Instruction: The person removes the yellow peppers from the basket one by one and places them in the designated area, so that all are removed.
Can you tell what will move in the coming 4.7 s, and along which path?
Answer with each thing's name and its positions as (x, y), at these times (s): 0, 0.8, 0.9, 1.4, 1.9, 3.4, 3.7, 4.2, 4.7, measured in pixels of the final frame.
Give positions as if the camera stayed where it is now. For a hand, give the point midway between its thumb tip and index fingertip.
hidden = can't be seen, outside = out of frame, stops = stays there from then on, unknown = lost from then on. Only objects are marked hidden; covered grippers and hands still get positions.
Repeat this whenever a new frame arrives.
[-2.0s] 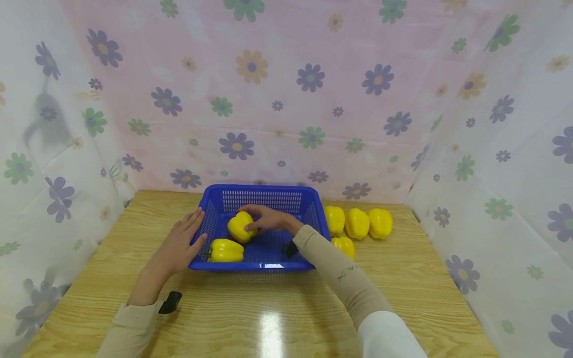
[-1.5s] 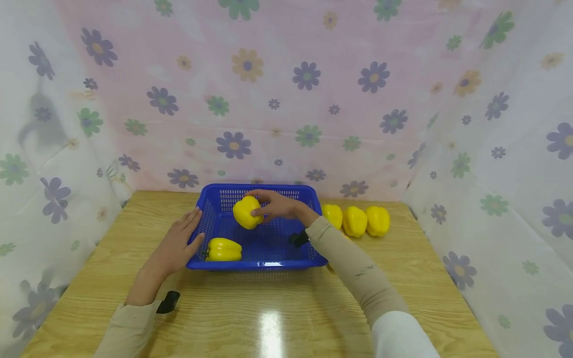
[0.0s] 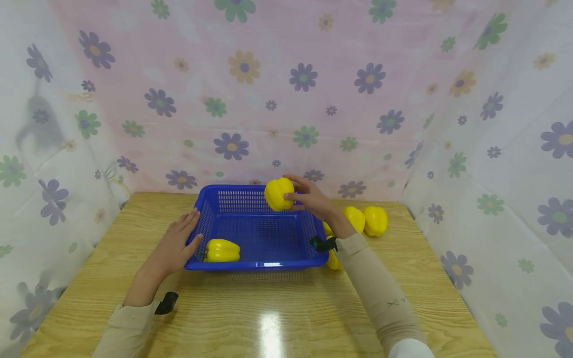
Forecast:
yellow bell pepper: (279, 194) (287, 208) (288, 210) (293, 216) (311, 225) (369, 245) (367, 248) (363, 253) (363, 253)
right hand: (288, 186) (298, 199) (298, 201) (305, 208) (325, 216) (384, 238) (382, 241) (376, 245) (375, 246)

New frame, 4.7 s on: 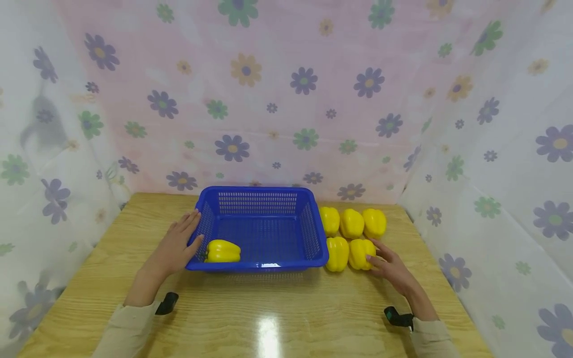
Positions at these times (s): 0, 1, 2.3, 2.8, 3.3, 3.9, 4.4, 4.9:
right hand: (374, 248) (375, 248) (322, 210) (275, 209) (244, 226) (225, 242) (223, 248) (229, 242)

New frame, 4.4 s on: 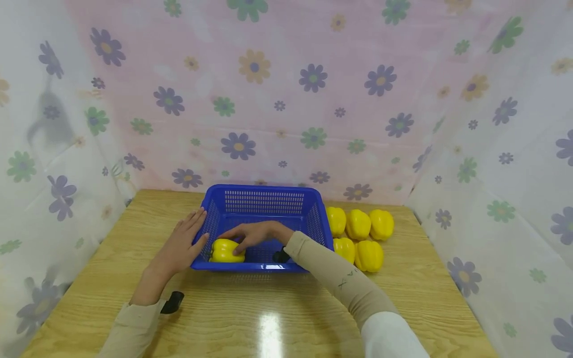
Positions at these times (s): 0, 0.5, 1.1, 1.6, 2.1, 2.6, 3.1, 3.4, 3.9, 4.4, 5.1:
yellow bell pepper: (227, 252) (233, 249) (232, 252) (234, 252) (236, 250) (243, 247) (248, 229) (257, 223) (274, 218) (291, 215) (312, 223)
right hand: (228, 247) (234, 242) (234, 245) (234, 250) (236, 246) (243, 241) (252, 221) (262, 215) (282, 209) (301, 206) (323, 213)

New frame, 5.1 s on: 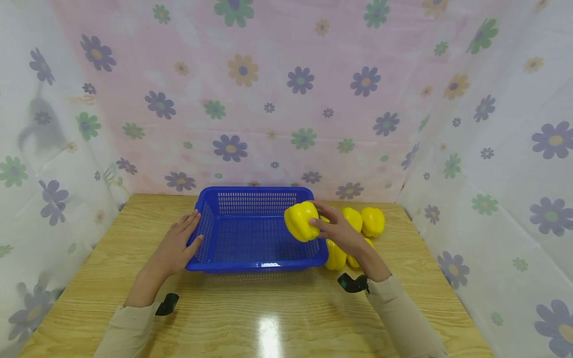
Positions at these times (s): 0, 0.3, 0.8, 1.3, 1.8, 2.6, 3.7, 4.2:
yellow bell pepper: (303, 221) (315, 225) (350, 227) (378, 233) (390, 241) (387, 253) (386, 255) hidden
right hand: (314, 211) (329, 215) (365, 220) (394, 227) (406, 234) (401, 245) (398, 247) unknown

